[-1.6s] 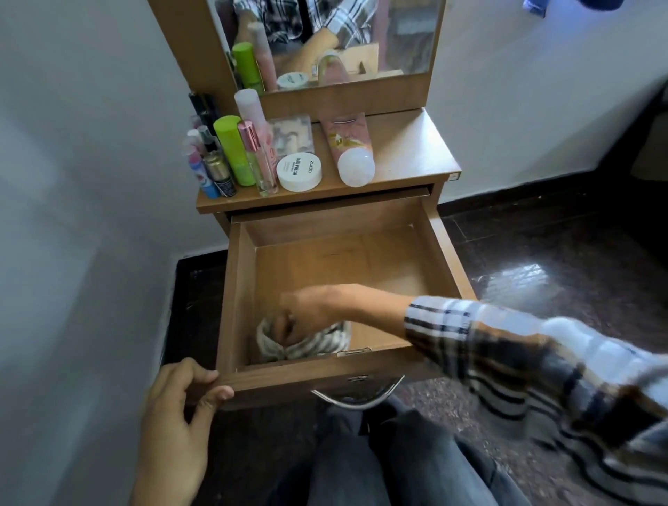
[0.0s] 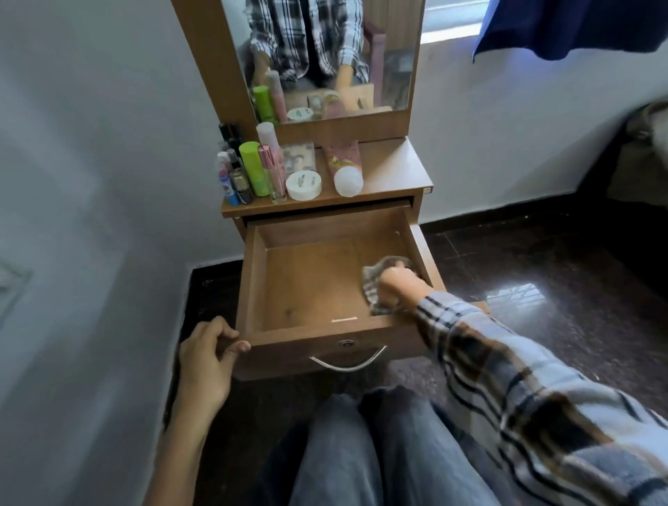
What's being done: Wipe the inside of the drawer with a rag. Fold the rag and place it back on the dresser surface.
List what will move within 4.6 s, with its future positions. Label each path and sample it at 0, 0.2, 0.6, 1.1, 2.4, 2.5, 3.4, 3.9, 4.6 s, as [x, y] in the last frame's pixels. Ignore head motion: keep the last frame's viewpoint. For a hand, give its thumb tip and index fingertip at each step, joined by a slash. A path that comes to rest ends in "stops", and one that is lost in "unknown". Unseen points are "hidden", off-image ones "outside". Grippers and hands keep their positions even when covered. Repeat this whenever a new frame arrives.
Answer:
striped rag: [378, 284] [389, 283] [267, 300] [353, 270] [332, 343] [334, 337] [347, 291] [337, 230] [367, 267]
left hand: [243, 341]/[235, 342] [241, 339]/[233, 340] [242, 338]/[233, 338] [281, 296]/[269, 305] [267, 256]/[354, 289] [261, 252]/[353, 295] [287, 240]/[291, 214] [259, 175]/[257, 171] [321, 235]/[315, 229]
right hand: [377, 291]/[377, 280] [354, 295]/[364, 282] [277, 290]/[263, 283] [374, 244]/[337, 250] [339, 333]/[330, 311] [362, 284]/[335, 296] [396, 208]/[349, 225] [390, 132]/[360, 138] [391, 221]/[378, 230]

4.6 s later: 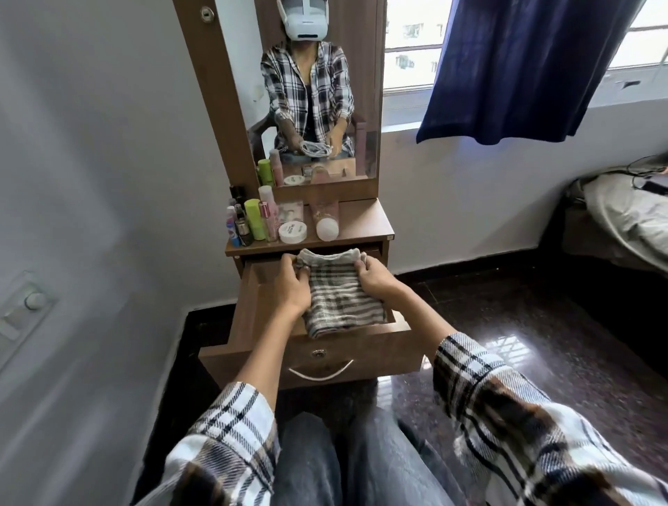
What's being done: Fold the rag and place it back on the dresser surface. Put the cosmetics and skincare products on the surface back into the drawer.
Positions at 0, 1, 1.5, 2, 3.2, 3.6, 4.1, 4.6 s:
striped rag: [338, 291] [373, 214] [357, 205] [356, 205] [365, 212] stops
left hand: [302, 264]/[299, 261] [352, 211]/[355, 196] [364, 230]/[360, 212] [364, 228]/[359, 204] [329, 232]/[321, 207] [289, 186]/[275, 139] [292, 249]/[270, 209] [327, 242]/[319, 218]
right hand: [356, 256]/[348, 265] [381, 198]/[378, 194] [366, 218]/[362, 210] [365, 218]/[363, 203] [356, 233]/[352, 205] [341, 192]/[336, 144] [336, 237]/[331, 198] [333, 229]/[336, 210]

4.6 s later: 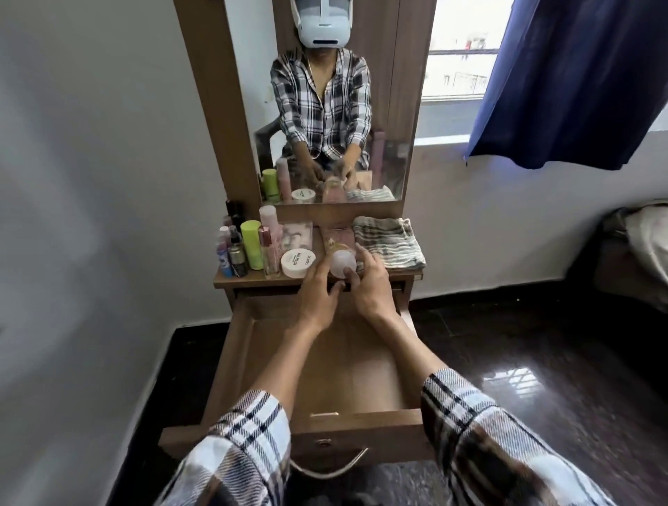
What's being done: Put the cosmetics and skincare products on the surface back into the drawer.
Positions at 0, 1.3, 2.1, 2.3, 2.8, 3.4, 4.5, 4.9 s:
pink Vaseline tube: [340, 250] [376, 353] [385, 349] [386, 351] [386, 351] [385, 372] stops
pink bottle with pale cap: [271, 228] [271, 228] [271, 228] [271, 228] [271, 228] [271, 228] [318, 202] [364, 322]
clear perfume bottle with pink cap: [268, 252] [268, 252] [268, 252] [268, 252] [268, 252] [268, 252] [279, 249] [316, 330]
left hand: [341, 281]/[332, 250] [377, 390]/[379, 367] [373, 388]/[377, 385] [371, 386]/[376, 387] [378, 386]/[380, 384] [285, 281]/[274, 277] [291, 256]/[278, 247] [318, 328]/[315, 333]
right hand: [348, 265]/[354, 241] [374, 362]/[383, 346] [391, 376]/[388, 370] [389, 377]/[391, 370] [396, 371]/[393, 362] [346, 295]/[341, 285] [320, 200]/[328, 193] [360, 308]/[367, 311]

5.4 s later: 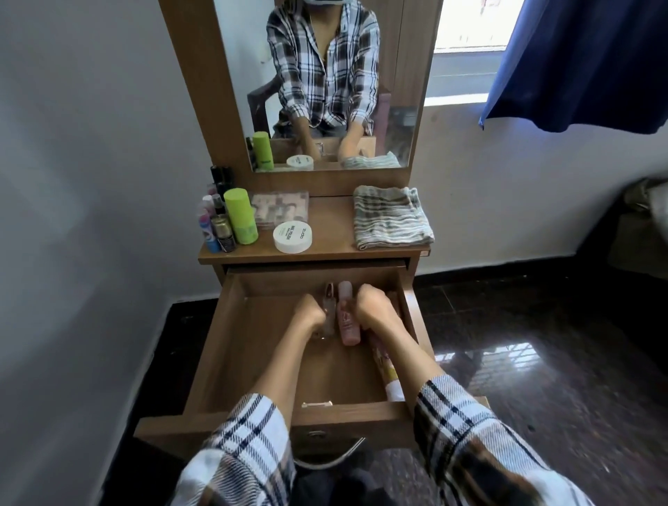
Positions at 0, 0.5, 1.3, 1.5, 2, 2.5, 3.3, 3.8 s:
lime green bottle: [241, 216] [241, 216] [241, 216] [241, 216] [240, 208] [241, 207] [316, 299] [327, 360]
round white jar: [292, 237] [292, 237] [292, 237] [292, 237] [291, 236] [291, 237] [363, 294] [360, 365]
left hand: [325, 308]/[317, 312] [328, 310]/[320, 311] [317, 301]/[311, 300] [290, 253]/[274, 252] [258, 206]/[221, 189] [253, 204]/[224, 194] [313, 272]/[308, 265] [336, 339]/[324, 340]
right hand: [349, 306]/[358, 302] [360, 300]/[360, 299] [365, 292]/[366, 298] [350, 284]/[349, 281] [280, 256]/[309, 223] [277, 245]/[306, 218] [346, 313]/[367, 273] [362, 387]/[360, 340]

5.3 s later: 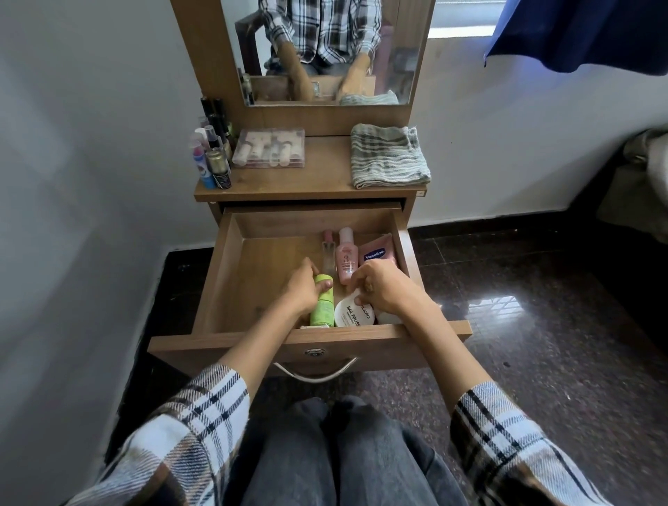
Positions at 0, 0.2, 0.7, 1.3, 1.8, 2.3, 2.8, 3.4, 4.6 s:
blue lip balm with purple cap: [204, 169] [204, 169] [204, 169] [204, 169] [204, 169] [210, 169] [243, 288] [232, 313] [225, 320]
small dark bottle with gold cap: [219, 168] [219, 168] [219, 168] [219, 168] [219, 168] [226, 169] [262, 287] [246, 313] [242, 324]
left hand: [329, 281]/[315, 274] [330, 279]/[309, 273] [313, 263]/[296, 271] [193, 193]/[171, 183] [201, 181]/[185, 166] [216, 182]/[215, 177] [254, 300]/[247, 292] [227, 310]/[232, 302] [219, 321]/[238, 286]
right hand: [357, 301]/[349, 288] [356, 301]/[352, 295] [353, 278]/[352, 271] [260, 186]/[273, 157] [221, 180]/[236, 154] [224, 180]/[225, 166] [269, 302]/[266, 279] [252, 319]/[249, 304] [271, 283]/[252, 273]

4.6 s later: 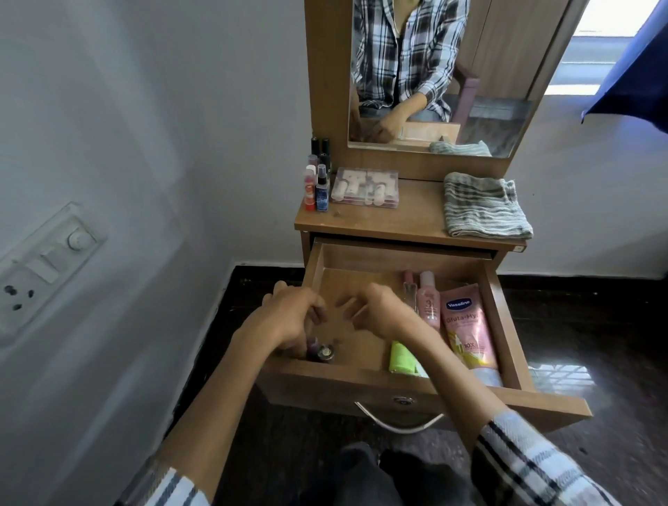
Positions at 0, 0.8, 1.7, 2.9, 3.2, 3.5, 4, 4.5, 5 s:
red and pink lip balm: [310, 194] [319, 190] [349, 342] [345, 353] stops
small dark blue spray bottle: [323, 191] [329, 188] [361, 343] [360, 356] stops
dark nail polish with white cap: [311, 172] [311, 172] [311, 172] [311, 172] [314, 181] [313, 187] [331, 284] [336, 314] [333, 323]
small rose gold cosmetic tube: hidden hidden [325, 187] [325, 187] [324, 185] [324, 189] [340, 285] [345, 312] [338, 328]
left hand: [308, 348]/[329, 316] [320, 201]/[319, 194] [355, 358]/[354, 343] [331, 225]/[334, 214] [303, 186]/[308, 177] [309, 192]/[311, 183] [330, 292]/[331, 285] [330, 326]/[329, 320] [324, 336]/[326, 321]
right hand: [357, 317]/[338, 304] [327, 202]/[331, 187] [360, 357]/[365, 341] [365, 231]/[363, 221] [320, 189]/[328, 180] [320, 194]/[323, 187] [340, 295]/[339, 287] [341, 329]/[341, 315] [333, 334]/[338, 324]

